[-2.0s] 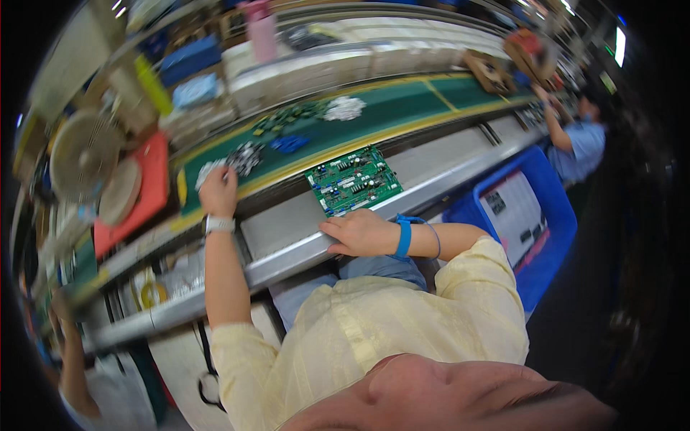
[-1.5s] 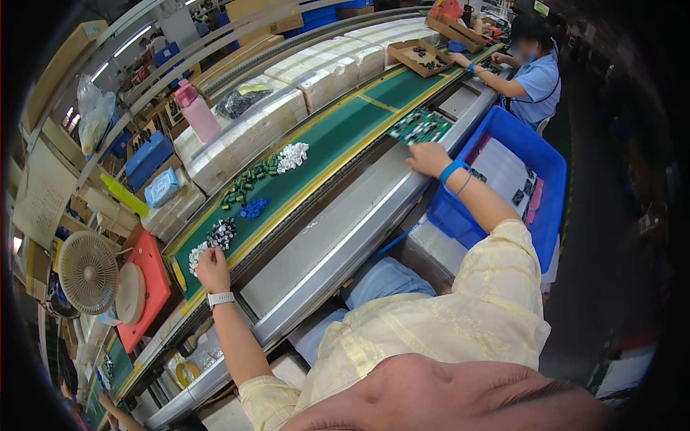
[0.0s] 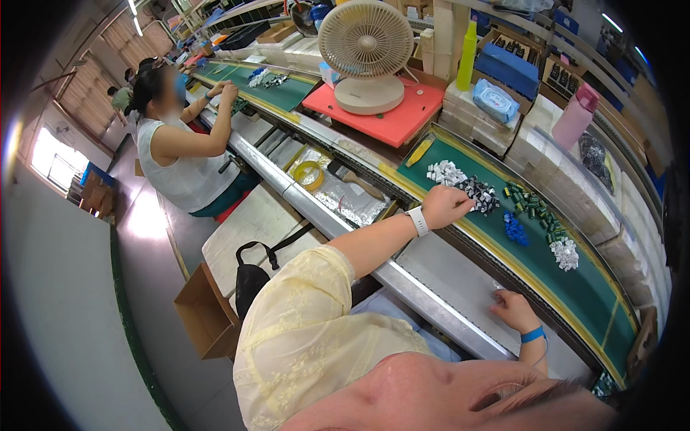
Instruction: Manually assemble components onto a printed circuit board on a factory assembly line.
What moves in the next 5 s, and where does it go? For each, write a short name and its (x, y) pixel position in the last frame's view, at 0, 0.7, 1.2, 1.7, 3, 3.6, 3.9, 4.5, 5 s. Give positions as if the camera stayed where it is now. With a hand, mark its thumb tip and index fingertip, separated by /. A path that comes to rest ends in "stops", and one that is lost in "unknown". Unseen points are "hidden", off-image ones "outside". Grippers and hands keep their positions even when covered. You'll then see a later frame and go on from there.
left hand: (472, 204)/(462, 207) (474, 205)/(464, 207) (474, 207)/(463, 209) (475, 210)/(464, 211) (465, 207)/(456, 209) (467, 207)/(458, 210) (467, 206)/(454, 213) (471, 213)/(450, 216) (475, 217)/(455, 220)

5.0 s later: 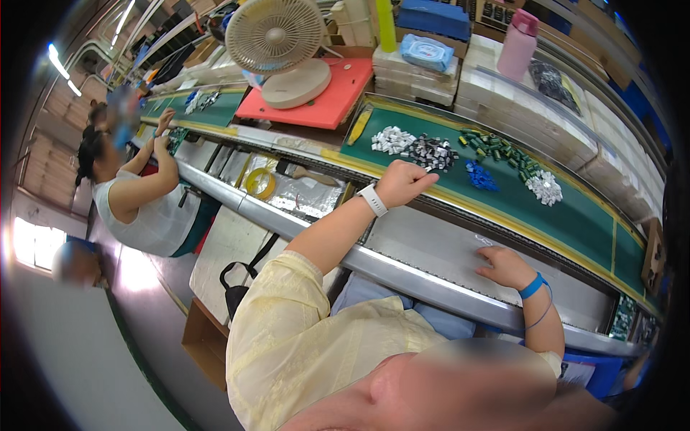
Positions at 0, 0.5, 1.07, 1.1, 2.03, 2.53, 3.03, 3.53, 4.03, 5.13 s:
green printed circuit board: (176, 139) (176, 139) (176, 139) (176, 139) (176, 139) (176, 139) (176, 139) (176, 139) (176, 139) (238, 158)
left hand: (436, 176)/(415, 185) (437, 175)/(428, 178) (438, 178)/(431, 180) stops
right hand: (479, 273)/(480, 254) (481, 270)/(481, 253) (482, 271)/(482, 253) (482, 271)/(482, 253) (482, 269)/(482, 252) (481, 271)/(481, 253) (482, 271)/(482, 253) (482, 270)/(482, 252) (482, 263)/(482, 247) (450, 208)/(452, 197)

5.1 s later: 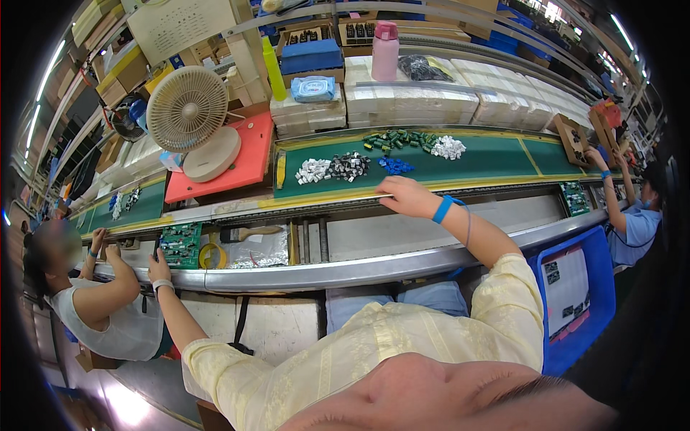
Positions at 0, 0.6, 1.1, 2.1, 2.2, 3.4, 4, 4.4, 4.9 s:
green printed circuit board: (180, 246) (245, 240) (357, 231) (369, 230) stops
small black component: hidden hidden (349, 174) (360, 206) (362, 207) hidden hidden hidden hidden
small white connector: hidden hidden hidden (297, 179) (299, 179) (371, 223) hidden hidden hidden
small blue component: hidden hidden hidden hidden hidden hidden (378, 189) (370, 201) (342, 207)
small blue component: hidden hidden hidden hidden hidden hidden hidden (362, 202) (331, 177)
left hand: (159, 248)/(149, 254) (206, 244)/(204, 241) (320, 244)/(314, 226) (299, 180)/(296, 176) (300, 180)/(298, 174) (358, 228)/(364, 227) (368, 211)/(368, 198) (367, 206)/(364, 197) (325, 184)/(325, 175)
right hand: (383, 202)/(380, 194) (334, 184)/(326, 181) (351, 180)/(348, 172) (363, 202)/(363, 202) (363, 203)/(363, 202) (390, 171)/(393, 167) (375, 192)/(372, 187) (371, 196)/(370, 197) (350, 209)/(348, 205)

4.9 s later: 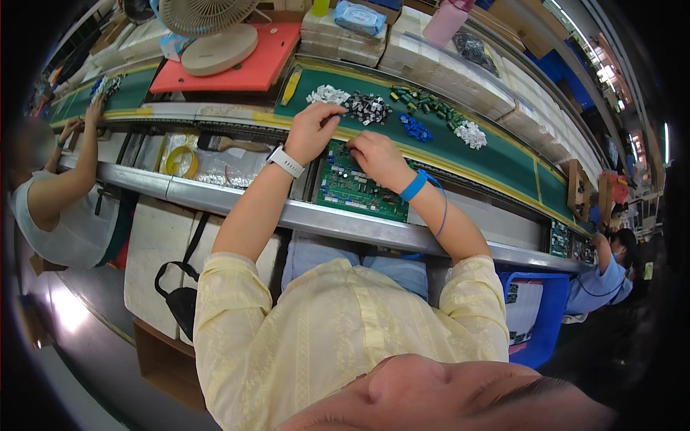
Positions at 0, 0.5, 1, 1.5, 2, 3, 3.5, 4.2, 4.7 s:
small blue component: (349, 150) (348, 148) (335, 154) (335, 154) (335, 154) hidden hidden hidden hidden
small blue component: (345, 112) (345, 124) (343, 129) (339, 172) (337, 171) (341, 169) hidden hidden hidden
small white connector: hidden hidden hidden hidden hidden (469, 148) (399, 181) (394, 164) (403, 164)
left hand: (335, 118)/(339, 108) (345, 127)/(346, 120) (341, 134)/(340, 126) (335, 178)/(335, 173) (334, 179)/(334, 176) (337, 168)/(337, 164) (395, 188)/(405, 174) (323, 134)/(314, 138) (323, 141)/(314, 144)
right hand: (353, 153)/(352, 148) (357, 152)/(356, 150) (401, 136)/(399, 128) (464, 144)/(467, 137) (465, 147)/(469, 143) (472, 151)/(472, 145) (401, 182)/(394, 175) (397, 169)/(395, 164) (403, 170)/(403, 168)

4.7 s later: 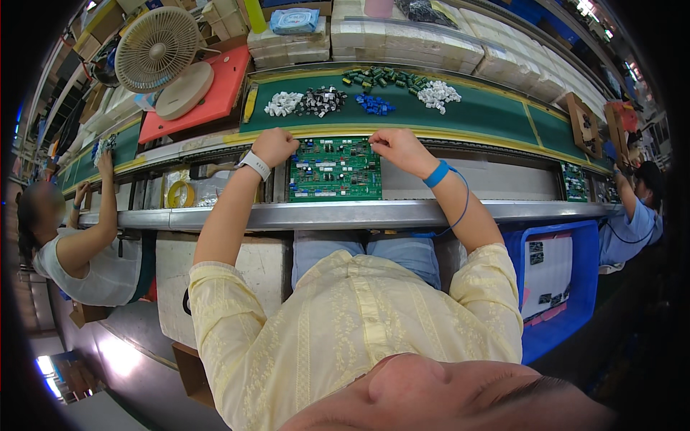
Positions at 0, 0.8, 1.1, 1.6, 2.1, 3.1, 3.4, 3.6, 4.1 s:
small white connector: (371, 142) (371, 158) hidden hidden hidden hidden hidden hidden hidden
small white connector: hidden hidden hidden (443, 104) (364, 157) (358, 166) (372, 172) (381, 172) (388, 187)
left hand: (294, 143)/(287, 148) (287, 140)/(281, 145) (290, 148)/(284, 151) (307, 150)/(298, 150) (359, 165)/(361, 155) (301, 163)/(295, 167) (304, 169)/(297, 172) (306, 170)/(298, 174) (312, 158)/(294, 164)
right hand: (372, 148)/(373, 146) (372, 161)/(375, 159) (383, 145)/(382, 143) (438, 109)/(445, 109) (369, 151)/(362, 154) (360, 163)/(349, 163) (377, 174)/(371, 172) (388, 176)/(384, 169) (390, 190)/(393, 188)

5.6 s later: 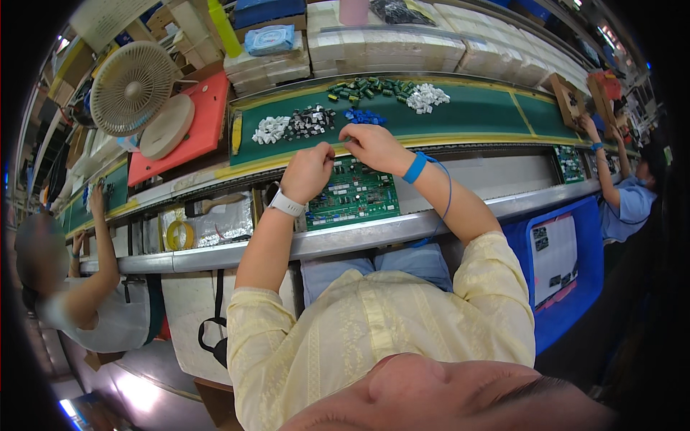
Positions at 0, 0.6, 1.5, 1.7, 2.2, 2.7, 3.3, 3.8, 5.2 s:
small black component: (345, 140) (339, 162) (340, 159) (337, 159) (343, 153) hidden hidden hidden hidden
left hand: (330, 161)/(330, 156) (335, 174)/(334, 168) (335, 174)/(334, 168) (332, 169)/(332, 162) (290, 144)/(287, 137) (295, 146)/(290, 143) (328, 178)/(327, 172) (337, 200)/(336, 194) (336, 200)/(334, 196)
right hand: (349, 141)/(346, 139) (346, 164)/(344, 161) (345, 167)/(338, 153) (346, 166)/(337, 152) (346, 159)/(336, 148) (329, 131)/(329, 127) (350, 188)/(346, 183) unknown

